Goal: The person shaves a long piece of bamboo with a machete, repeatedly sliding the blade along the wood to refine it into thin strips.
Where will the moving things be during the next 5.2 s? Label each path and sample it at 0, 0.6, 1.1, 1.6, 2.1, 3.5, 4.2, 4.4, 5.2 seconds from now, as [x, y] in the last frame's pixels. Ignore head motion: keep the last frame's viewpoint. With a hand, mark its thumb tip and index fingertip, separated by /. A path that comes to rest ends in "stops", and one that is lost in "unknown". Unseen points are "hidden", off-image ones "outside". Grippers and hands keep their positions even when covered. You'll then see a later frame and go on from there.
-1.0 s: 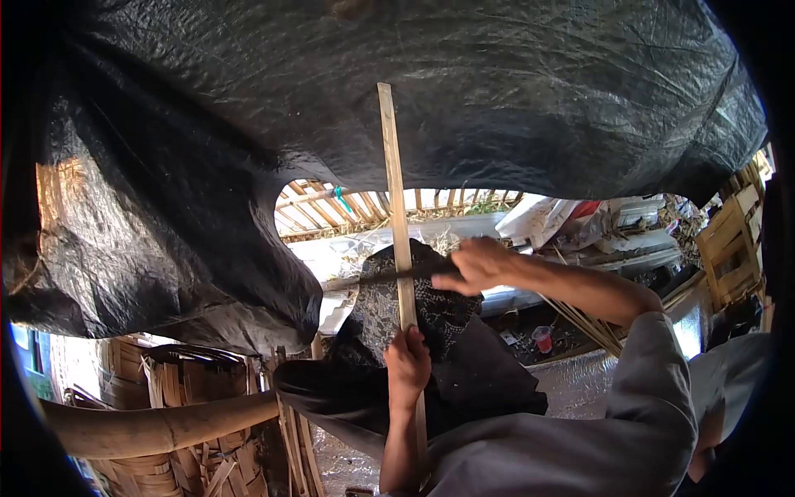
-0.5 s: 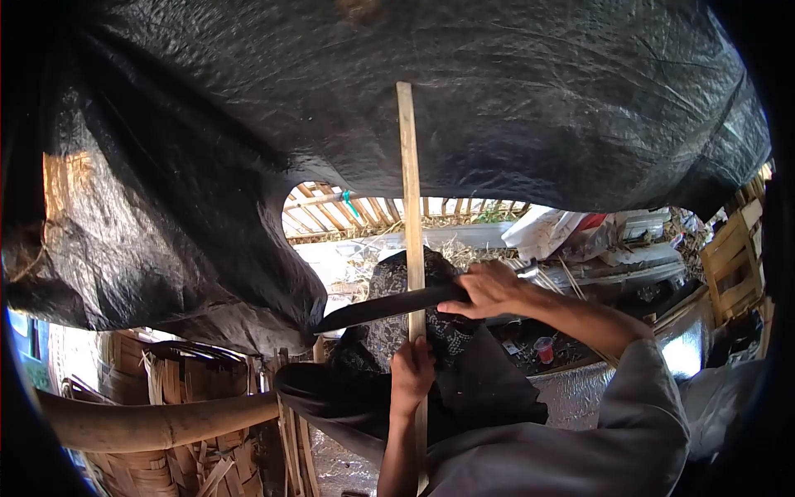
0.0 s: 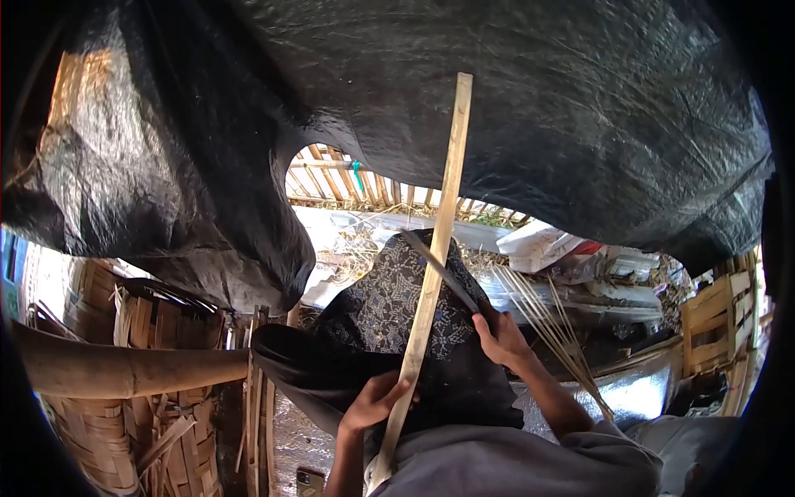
long flat bamboo strip: [432, 281] [423, 306] [426, 310] [419, 342] [429, 303] [424, 322] [426, 316] [424, 317] [429, 311]
dark-bladed machete: [455, 286] [450, 299] [453, 295] [454, 294] [453, 292] [443, 209] [432, 264] [443, 248] [449, 234]
left hand: [407, 378]/[416, 384] [416, 340]/[407, 338] [418, 353]/[422, 363] [397, 416]/[397, 413] [427, 320]/[425, 323] [428, 345]/[424, 358] [427, 344]/[425, 359] [428, 345]/[426, 356] [432, 339]/[429, 356]
right hand: [474, 316]/[475, 309] [472, 330]/[477, 323] [473, 326]/[477, 320] [472, 326]/[476, 323] [475, 325]/[482, 323] [463, 228]/[494, 231] [451, 282]/[482, 264] [461, 257]/[490, 243] [464, 255]/[492, 237]

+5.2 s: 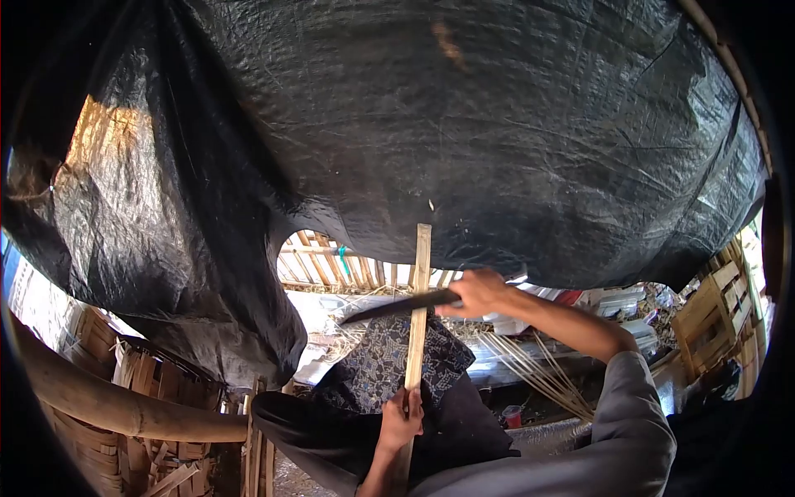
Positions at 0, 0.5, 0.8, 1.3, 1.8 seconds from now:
dark-bladed machete: [425, 301] [421, 269] [435, 321] [422, 298] [506, 417]
right hand: [439, 315]/[463, 299] [437, 290]/[465, 296] [449, 327]/[465, 296] [444, 305]/[469, 323] [481, 370]/[485, 396]

